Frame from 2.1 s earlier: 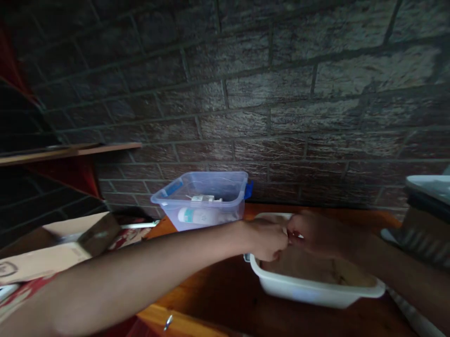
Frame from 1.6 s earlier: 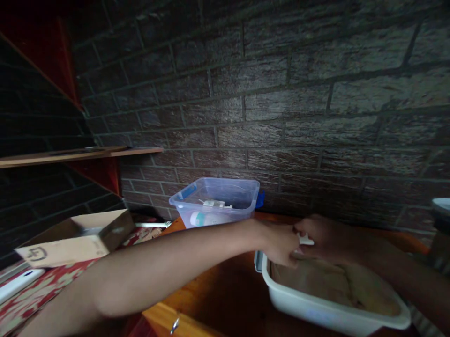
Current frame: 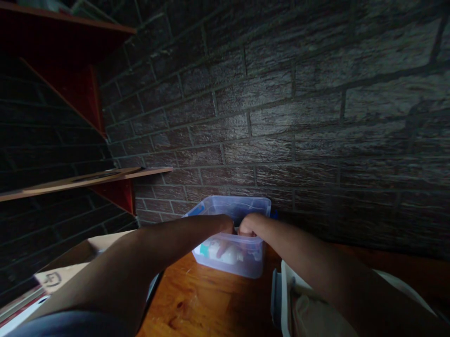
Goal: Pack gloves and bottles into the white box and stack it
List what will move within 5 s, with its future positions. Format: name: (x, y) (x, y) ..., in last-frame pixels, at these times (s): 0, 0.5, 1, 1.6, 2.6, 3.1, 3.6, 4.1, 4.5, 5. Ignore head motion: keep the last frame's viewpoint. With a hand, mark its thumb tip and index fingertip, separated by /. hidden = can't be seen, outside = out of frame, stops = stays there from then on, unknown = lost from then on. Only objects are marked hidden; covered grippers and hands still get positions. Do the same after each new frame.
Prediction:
white disinfectant bottle with teal label: (227, 240) (230, 234) (259, 164) (352, 187) (351, 198) (383, 201) (368, 210) (381, 211) (382, 212) (376, 210)

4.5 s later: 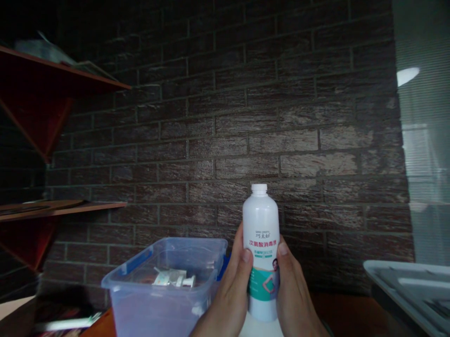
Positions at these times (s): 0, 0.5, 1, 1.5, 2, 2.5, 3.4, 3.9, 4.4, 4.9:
white disinfectant bottle with teal label: (261, 253) (261, 251) (261, 252) (258, 251) (246, 256) (239, 248) (234, 260) (230, 263) (229, 258) (231, 259)
left hand: (247, 245)/(247, 222) (246, 251)/(245, 225) (247, 255)/(244, 226) (242, 245)/(244, 224) (236, 243)/(243, 224) (245, 244)/(237, 222) (232, 233)/(237, 227) (231, 233)/(236, 228) (233, 232)/(231, 224) (232, 232)/(228, 224)
right hand: (283, 242)/(262, 235) (283, 240)/(259, 239) (284, 242)/(260, 243) (260, 256)/(257, 235) (241, 282)/(245, 235) (227, 304)/(229, 262) (217, 311)/(221, 263) (219, 309)/(223, 264) (221, 303)/(232, 273) (229, 301)/(240, 280)

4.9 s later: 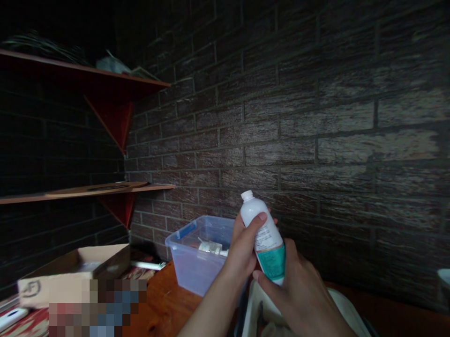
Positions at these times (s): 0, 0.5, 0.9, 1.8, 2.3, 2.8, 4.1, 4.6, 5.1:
white disinfectant bottle with teal label: (264, 238) (267, 240) (275, 244) (272, 242) (272, 238) (275, 244) (303, 278) (296, 281) (299, 310)
left hand: (265, 213)/(259, 206) (260, 213)/(266, 208) (291, 260)/(278, 218) (272, 221)/(274, 214) (264, 201)/(276, 210) (266, 205)/(279, 215) (324, 314)/(307, 266) (313, 310)/(305, 280) outside/(307, 289)
right hand: (262, 272)/(272, 257) (261, 273)/(269, 254) (275, 276)/(275, 253) (266, 280)/(267, 241) (284, 293)/(279, 259) (300, 295)/(291, 254) unknown

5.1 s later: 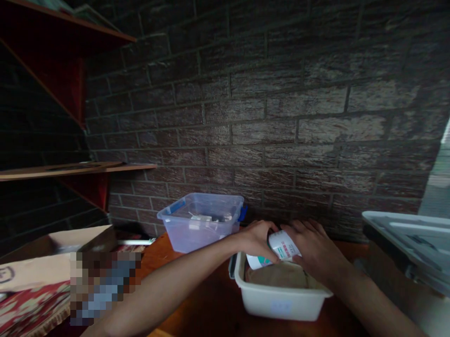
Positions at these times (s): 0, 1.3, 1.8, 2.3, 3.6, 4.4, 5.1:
white disinfectant bottle with teal label: (274, 250) (279, 262) (280, 265) (280, 265) (274, 270) stops
white spray pump head with tube: (224, 239) (224, 239) (224, 239) (224, 239) (224, 239) (223, 232) (267, 178)
left hand: (279, 265)/(280, 237) (274, 278)/(278, 257) (269, 280)/(274, 265) (277, 272)/(275, 264) unknown
right hand: (300, 252)/(284, 230) (290, 263)/(280, 254) (293, 263)/(284, 260) (284, 265)/(283, 256) (213, 223)/(215, 220) (213, 218)/(215, 214) (252, 182)/(260, 182)

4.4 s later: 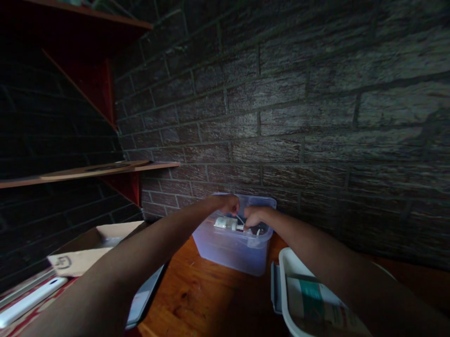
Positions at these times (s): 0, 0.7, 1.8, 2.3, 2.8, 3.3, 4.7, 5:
white spray pump head with tube: (255, 240) (327, 179) (395, 261) (396, 305) (398, 308) (391, 306) (360, 283) (358, 282)
left hand: (240, 216)/(241, 212) (271, 187)/(271, 189) (316, 268)/(317, 265) (305, 267)/(318, 274) (327, 294)/(337, 297) (315, 279)/(322, 285) (315, 292)/(318, 294) (324, 294)/(324, 292)
right hand: (241, 222)/(242, 217) (302, 184)/(309, 183) (401, 266)/(368, 253) (389, 308)/(374, 304) (409, 329)/(386, 312) (400, 319)/(380, 309) (375, 292)/(350, 273) (374, 291)/(351, 273)

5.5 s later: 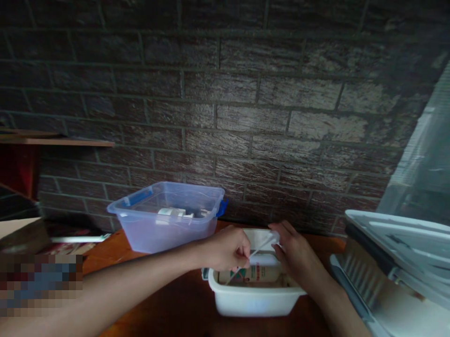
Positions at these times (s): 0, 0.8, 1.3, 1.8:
white spray pump head with tube: (274, 239) (299, 224) (303, 217) (297, 212)
left hand: (249, 266)/(247, 270) (288, 241)/(280, 255) (282, 221)/(284, 229) (281, 221)/(281, 223)
right hand: (279, 244)/(268, 231) (292, 237)/(300, 216) (316, 230)/(317, 205) (297, 215)/(304, 197)

